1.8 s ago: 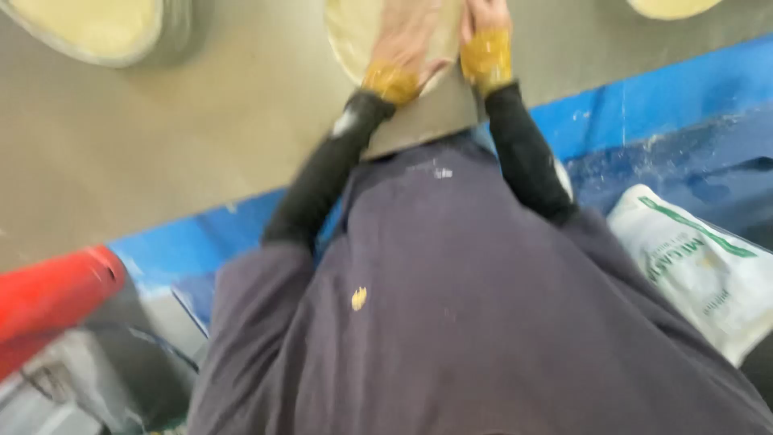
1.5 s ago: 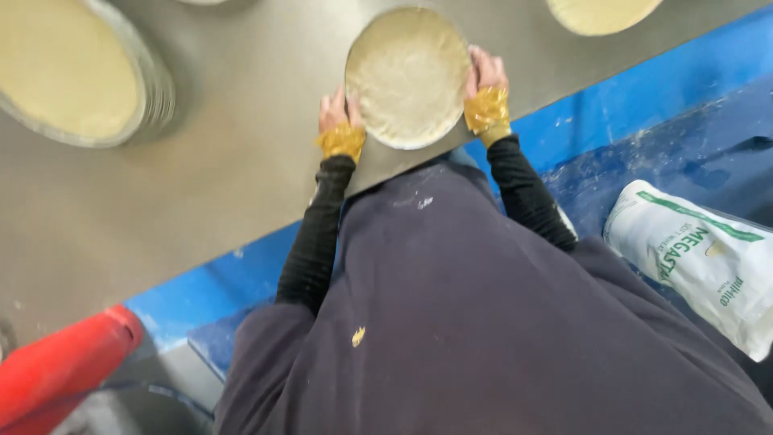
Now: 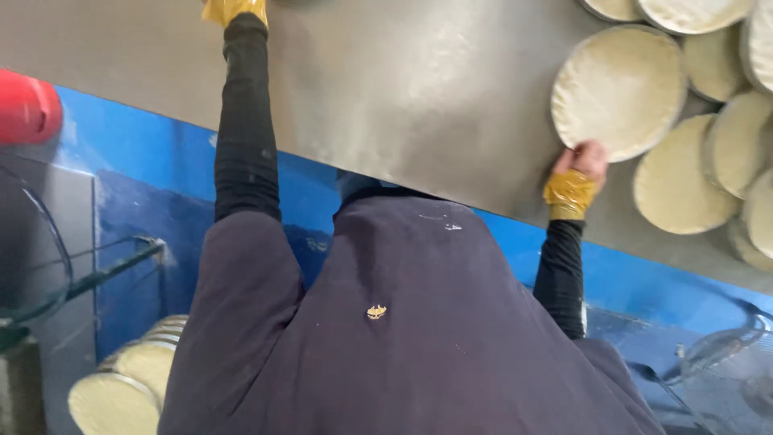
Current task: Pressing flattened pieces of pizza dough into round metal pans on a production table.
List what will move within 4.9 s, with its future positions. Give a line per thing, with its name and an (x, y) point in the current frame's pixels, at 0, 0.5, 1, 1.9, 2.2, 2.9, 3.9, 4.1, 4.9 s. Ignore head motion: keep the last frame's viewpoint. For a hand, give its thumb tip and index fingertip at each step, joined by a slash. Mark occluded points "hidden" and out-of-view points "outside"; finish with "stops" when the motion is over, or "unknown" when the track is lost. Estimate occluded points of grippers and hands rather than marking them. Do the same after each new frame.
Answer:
round metal pan with pizza dough: (618, 93) (509, 137) stops
round metal pan with pizza dough: hidden hidden outside (265, 72) (264, 64) (246, 64) (259, 64) (242, 64) (235, 69)
right hand: (571, 152)/(578, 149) (430, 140)/(436, 132) (421, 144)/(429, 141) (314, 135)/(327, 97) (317, 116)/(331, 85) (306, 139)/(313, 100) (302, 102)/(325, 68) (299, 132)/(308, 82) (287, 126)/(303, 81)

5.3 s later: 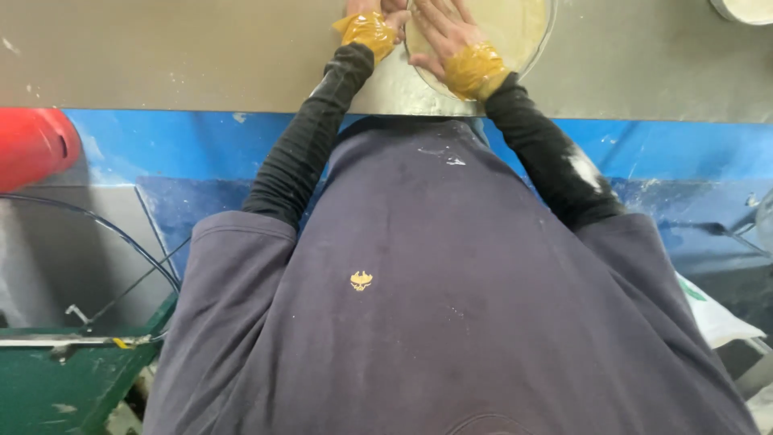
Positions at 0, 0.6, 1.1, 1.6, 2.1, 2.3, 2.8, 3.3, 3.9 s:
round metal pan with pizza dough: (481, 29) (476, 16) (469, 17) (467, 11) (475, 23) (474, 24) (477, 20) stops
left hand: (405, 21)/(398, 30) (405, 20)/(397, 15) (400, 40)/(395, 36) (397, 18)/(389, 11) (401, 8)/(398, 3) (401, 13)/(396, 7) (406, 13)/(402, 16) (400, 13)/(394, 4) (401, 27)/(398, 14)
right hand: (410, 63)/(414, 9) (407, 74)/(407, 29) (402, 89)/(399, 23) (394, 49)/(408, 4) (404, 84)/(406, 26) (404, 61)/(405, 12) (409, 79)/(406, 26) (405, 43)/outside (412, 31)/(415, 3)

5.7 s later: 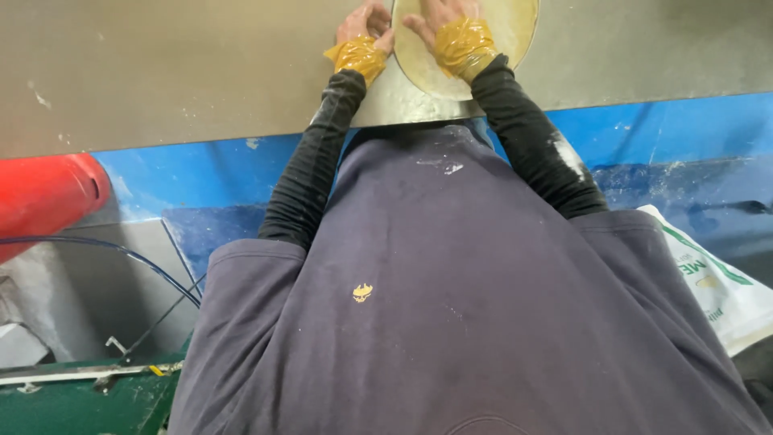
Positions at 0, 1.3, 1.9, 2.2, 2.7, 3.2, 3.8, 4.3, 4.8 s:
round metal pan with pizza dough: (465, 29) (467, 26) (459, 29) (480, 26) (470, 22) (553, 22) outside outside outside
left hand: (393, 29)/(386, 16) (391, 28)/(386, 17) (390, 26)/(386, 15) (445, 17)/outside (518, 36)/outside (467, 17)/(460, 4) outside (346, 2)/(344, 3) outside
right hand: (411, 23)/(429, 4) (405, 40)/outside unknown

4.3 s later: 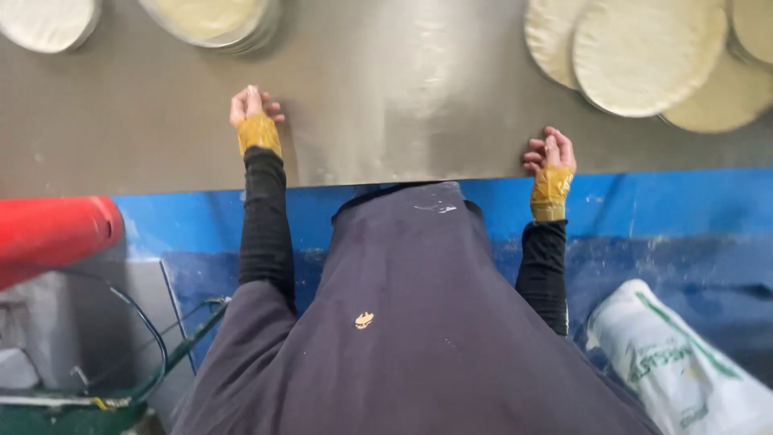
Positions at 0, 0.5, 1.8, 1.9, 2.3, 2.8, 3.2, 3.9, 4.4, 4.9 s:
round metal pan with pizza dough: (208, 12) (174, 27) (288, 93) (280, 94) (276, 91) (268, 92) (268, 101) (254, 98) (263, 109) (266, 112)
left hand: (251, 88)/(255, 88) (107, 34)/(106, 36) (296, 98)/(287, 97) (295, 93)/(293, 89) (297, 94)/(294, 91) (298, 112)/(296, 111) (294, 108)/(291, 106) (288, 109)/(282, 105) stops
right hand: (552, 138)/(548, 130) (449, 139)/(444, 133) (379, 97)/(398, 70) (323, 144)/(328, 98) (282, 137)/(287, 98) (279, 144)/(283, 96) (283, 139)/(284, 99) (276, 148)/(274, 104) (291, 176)/(279, 127) (277, 132)/(281, 99)

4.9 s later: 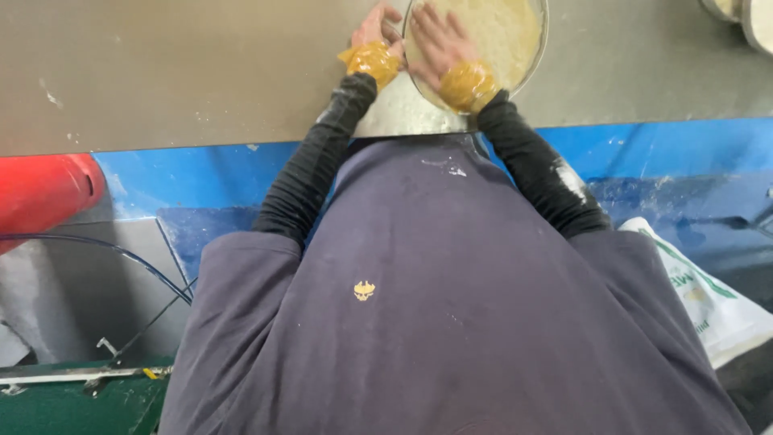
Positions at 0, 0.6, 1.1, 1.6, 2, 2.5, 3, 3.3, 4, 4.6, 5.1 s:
left hand: (404, 44)/(401, 26) (410, 39)/(403, 35) (409, 43)/(402, 36) (405, 54)/(399, 47) (402, 34)/(397, 27) (400, 41)/(394, 25) (398, 51)/(392, 39) (400, 47)/(393, 35) (397, 51)/(394, 42) (396, 53)/(395, 40) (393, 50)/(391, 36)
right hand: (408, 69)/(413, 24) (405, 77)/(413, 30) (408, 99)/(411, 43) (407, 80)/(410, 29) (406, 63)/(408, 18) (407, 91)/(410, 47) (395, 86)/(403, 29) (401, 90)/(403, 41) (401, 78)/(407, 30) (412, 27)/outside (419, 13)/outside

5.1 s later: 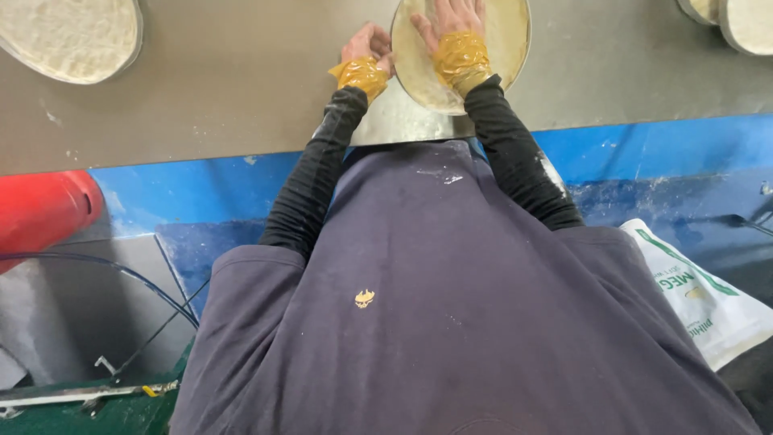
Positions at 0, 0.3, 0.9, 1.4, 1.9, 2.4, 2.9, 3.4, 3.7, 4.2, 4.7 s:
round metal pan with pizza dough: (460, 42) (463, 42) (505, 40) (767, 17) outside outside stops
round metal pan with pizza dough: hidden hidden outside outside outside outside outside (464, 31) (474, 42) (475, 49) (471, 33)
left hand: (387, 58)/(385, 46) (390, 59)/(387, 45) (416, 55)/(411, 45) (531, 36)/(525, 28) (400, 29)/(393, 27) outside outside (395, 27)/(386, 28) (409, 39)/(403, 39) (408, 38)/(402, 37) (405, 49)/(399, 45)
right hand: (411, 22)/outside (392, 74)/(407, 14) (565, 44)/(559, 39) outside outside (720, 69)/(724, 64) (636, 81)/(641, 72) (536, 36)/(525, 24) (424, 114)/(426, 65) (411, 74)/(416, 31) (414, 112)/(410, 64)

